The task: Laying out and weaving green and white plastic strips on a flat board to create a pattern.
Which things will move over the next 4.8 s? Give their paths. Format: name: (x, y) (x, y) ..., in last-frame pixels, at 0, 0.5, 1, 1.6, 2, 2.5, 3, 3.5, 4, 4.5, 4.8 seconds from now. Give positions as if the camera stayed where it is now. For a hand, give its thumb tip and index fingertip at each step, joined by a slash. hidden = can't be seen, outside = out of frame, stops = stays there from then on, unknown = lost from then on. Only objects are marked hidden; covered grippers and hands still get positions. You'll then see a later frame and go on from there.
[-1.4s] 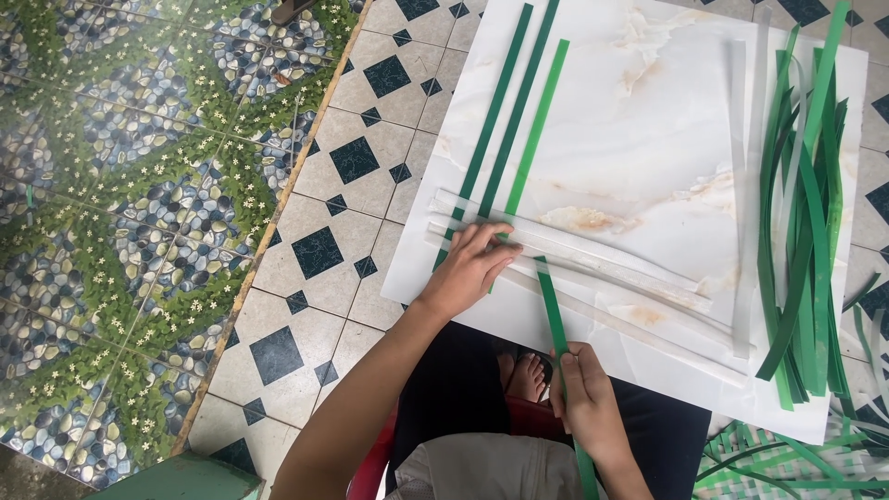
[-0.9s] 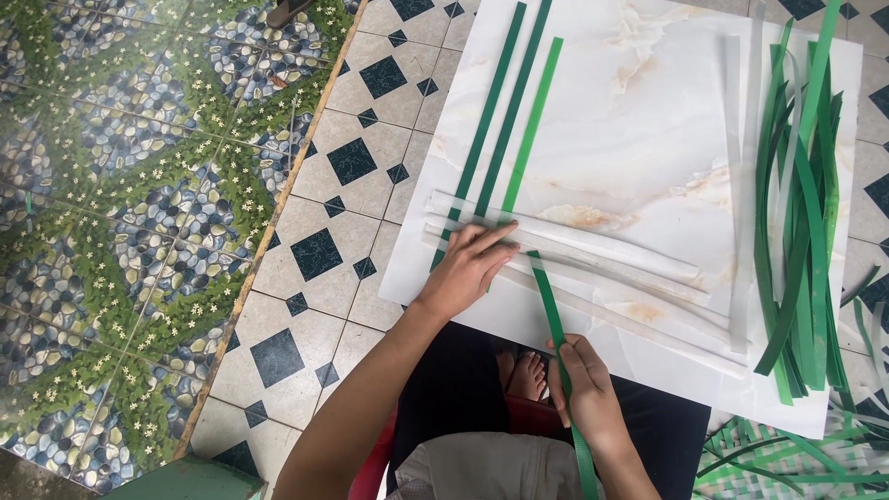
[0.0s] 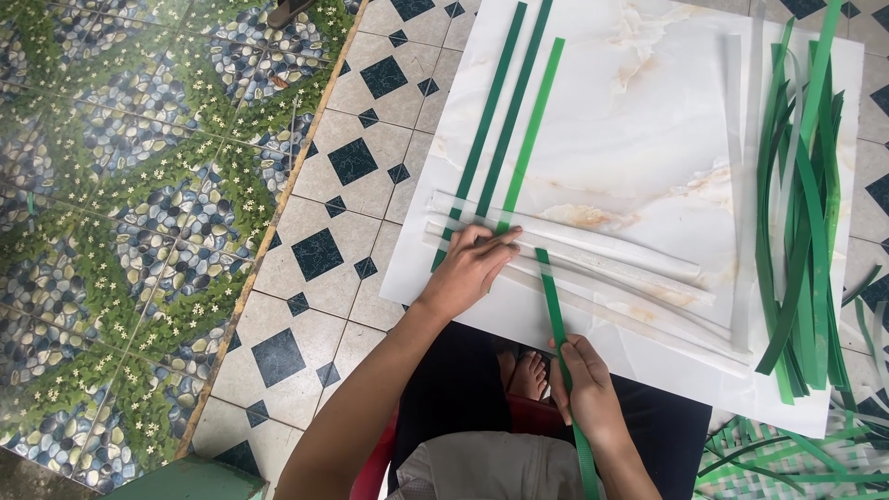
green plastic strip: (568, 392) (569, 382) (570, 381) (574, 379) (578, 372) (575, 371) (573, 350) (574, 349) (573, 327) (550, 228) (563, 213)
right hand: (568, 347)/(545, 352) (559, 349)/(563, 341) (562, 350)/(566, 337) (565, 345)/(567, 332) (571, 326)/(574, 316) (567, 328)/(572, 315) (566, 301)/(574, 292) (573, 375)/(583, 354) (582, 441)/(565, 434) (537, 310)/(544, 289) (531, 345)/(549, 310)

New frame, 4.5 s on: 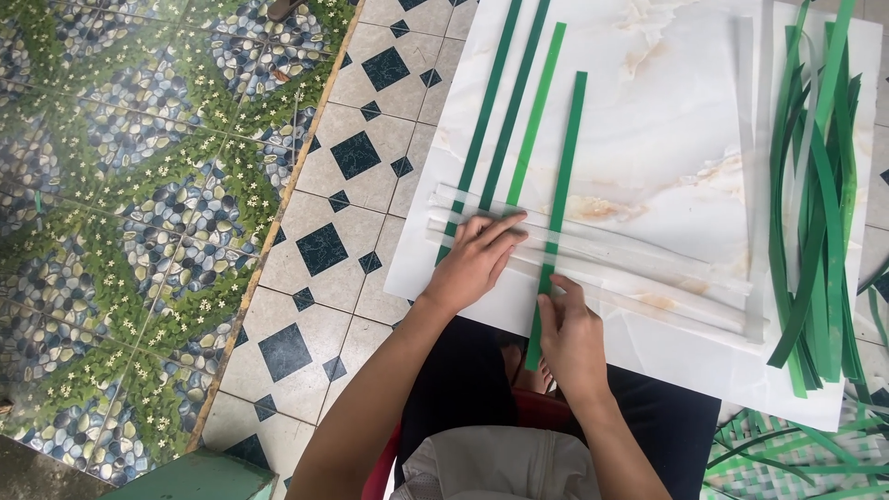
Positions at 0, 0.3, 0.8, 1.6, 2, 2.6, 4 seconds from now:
green plastic strip: (557, 219) (570, 204) (553, 182) (581, 169) (544, 157) stops
left hand: (510, 249)/(523, 242) (510, 248)/(526, 240) (512, 248)/(528, 240) (505, 243)/(533, 225) (504, 246)/(529, 224) (462, 264)/(437, 246) (476, 258)/(448, 232)
right hand: (544, 303)/(551, 282) (538, 338)/(556, 303) (534, 319)/(528, 290) (513, 273)/(567, 191) (504, 280)/(541, 183) stops

